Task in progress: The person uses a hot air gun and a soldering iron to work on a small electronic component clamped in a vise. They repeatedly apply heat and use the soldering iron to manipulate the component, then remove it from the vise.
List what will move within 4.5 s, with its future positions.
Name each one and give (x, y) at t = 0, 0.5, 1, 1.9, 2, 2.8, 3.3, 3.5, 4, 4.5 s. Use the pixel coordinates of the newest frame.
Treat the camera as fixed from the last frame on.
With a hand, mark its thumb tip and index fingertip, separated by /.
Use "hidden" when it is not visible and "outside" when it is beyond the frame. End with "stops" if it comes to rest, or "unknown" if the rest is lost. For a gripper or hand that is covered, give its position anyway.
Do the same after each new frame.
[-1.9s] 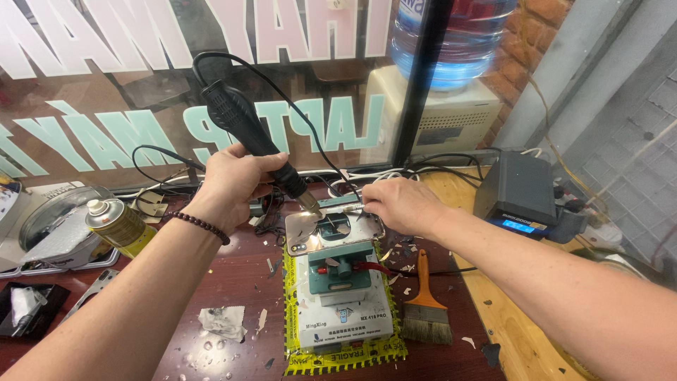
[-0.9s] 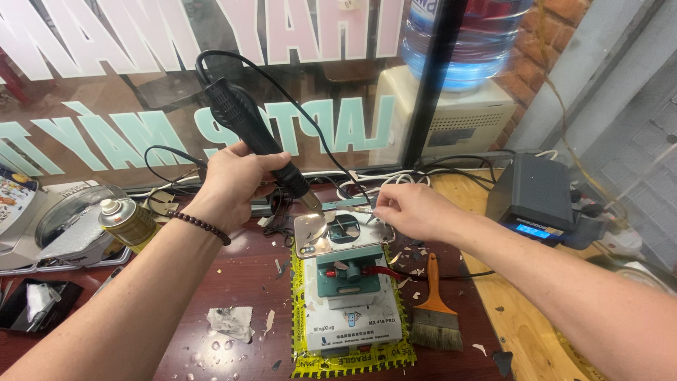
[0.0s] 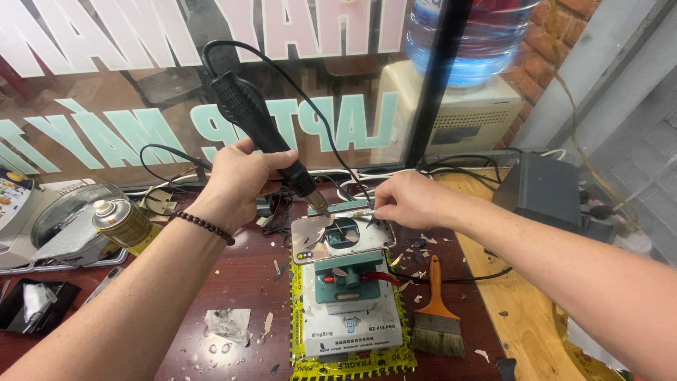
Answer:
black hot air gun: (267, 135) (271, 137) (257, 137) (258, 138) (260, 138) (259, 137) (252, 139) (257, 141) (263, 140) (257, 140)
left hand: (294, 153)/(288, 149) (297, 155)/(292, 150) (286, 155)/(278, 150) (286, 156)/(279, 151) (288, 156)/(282, 151) (286, 156)/(279, 151) (280, 160)/(275, 156) (284, 160)/(278, 156) (290, 159)/(283, 154) (283, 158)/(277, 154)

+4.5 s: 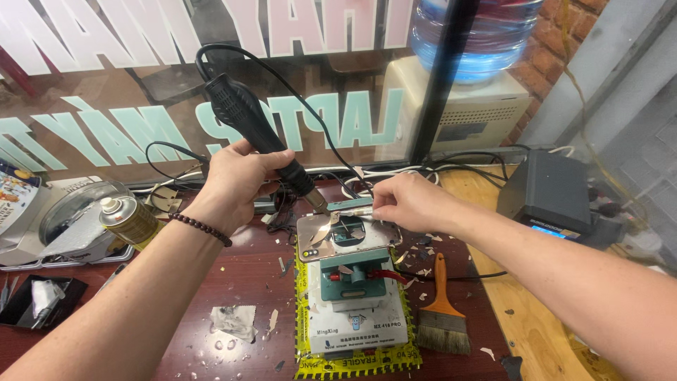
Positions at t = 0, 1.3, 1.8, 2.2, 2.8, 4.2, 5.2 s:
black hot air gun: (262, 137) (260, 138) (265, 143) (263, 142) (271, 144) (278, 142) (258, 140)
left hand: (288, 155)/(282, 151) (287, 155)/(280, 152) (292, 158)/(285, 155) (290, 157)/(284, 153) (295, 158)/(289, 151) (302, 155)/(295, 147) (283, 153)/(279, 150)

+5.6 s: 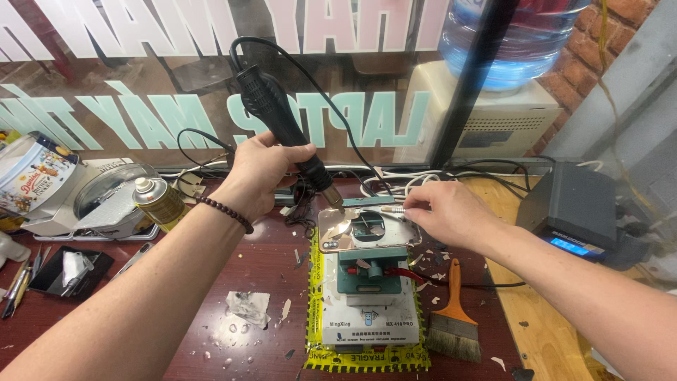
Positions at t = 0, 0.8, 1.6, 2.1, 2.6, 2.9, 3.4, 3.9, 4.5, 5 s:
thin metal blade tool: (398, 211) (386, 210) (387, 211) (387, 208) (387, 215) (384, 208) (391, 207) (382, 207) (391, 206) (387, 206)
right hand: (409, 214)/(410, 211) (399, 215)/(402, 211) (400, 215)/(404, 214) (393, 213)/(397, 215) (397, 214)/(401, 213) (392, 209)/(396, 211) (402, 210)/(405, 207) (391, 208)/(392, 207) (402, 206)/(405, 205) (397, 206)/(398, 205)

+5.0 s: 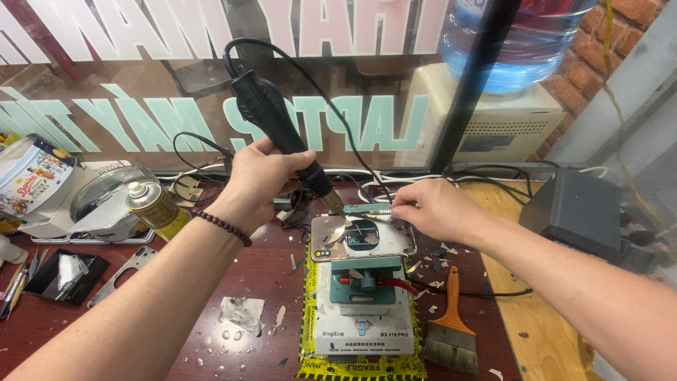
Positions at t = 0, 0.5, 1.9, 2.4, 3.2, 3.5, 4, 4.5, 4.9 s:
thin metal blade tool: (385, 212) (384, 213) (384, 214) (385, 214) (382, 212) (379, 210) (378, 213) (376, 225) (372, 221)
right hand: (395, 212)/(396, 211) (396, 214)/(396, 211) (393, 215)/(404, 206) (391, 220)/(406, 214) (389, 215)/(404, 213) (390, 210)/(403, 203) (386, 216)/(402, 214) (382, 226)/(398, 225) (378, 225)/(394, 223)

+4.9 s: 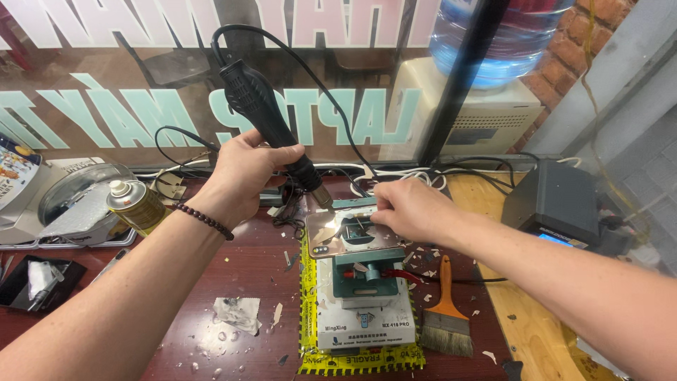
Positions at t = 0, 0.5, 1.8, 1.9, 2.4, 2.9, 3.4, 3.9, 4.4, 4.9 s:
black hot air gun: (275, 130) (256, 134) (252, 138) (247, 140) (231, 144) (227, 149) (233, 140) (271, 131) (276, 134) (279, 130)
thin metal blade tool: (368, 215) (370, 215) (400, 213) (392, 206) (360, 194) (316, 223) (357, 179) (379, 214) stops
left hand: (298, 150)/(294, 141) (282, 153)/(277, 149) (281, 157)/(275, 152) (276, 155)/(271, 151) (255, 161)/(251, 155) (252, 170)/(244, 161) (259, 156)/(254, 150) (297, 148)/(289, 141) (302, 154)/(295, 147) (304, 151)/(297, 143)
right hand: (373, 218)/(389, 216) (381, 222)/(398, 220) (417, 213)/(410, 209) (401, 209)/(400, 203) (353, 215)/(360, 202) (331, 229)/(316, 227) (366, 192)/(359, 183) (392, 217)/(390, 216) (389, 228)/(387, 226) (386, 226)/(387, 220)

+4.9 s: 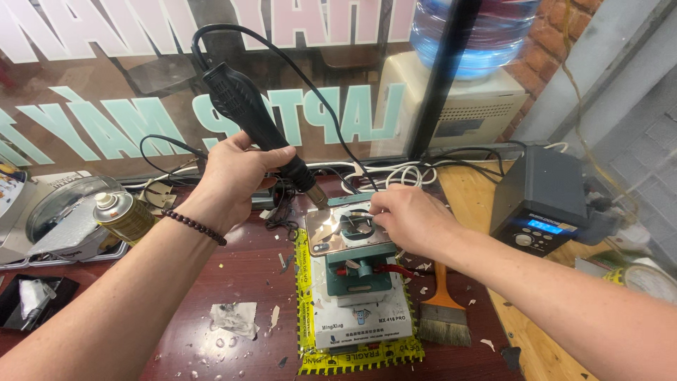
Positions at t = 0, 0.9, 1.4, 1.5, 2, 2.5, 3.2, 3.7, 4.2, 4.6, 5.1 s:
thin metal blade tool: (367, 215) (365, 213) (370, 213) (369, 214) (358, 217) (373, 215) (364, 219) (350, 215) (366, 216) (365, 207) (368, 217)
right hand: (378, 222)/(378, 216) (374, 218)/(374, 218) (379, 216)/(383, 216) (379, 217)/(383, 215) (369, 224)/(372, 227) (383, 221)/(387, 218) (375, 232)/(377, 232) (355, 223)/(360, 233) (375, 221)/(376, 218) (375, 211)/(377, 207) (375, 219)/(383, 215)

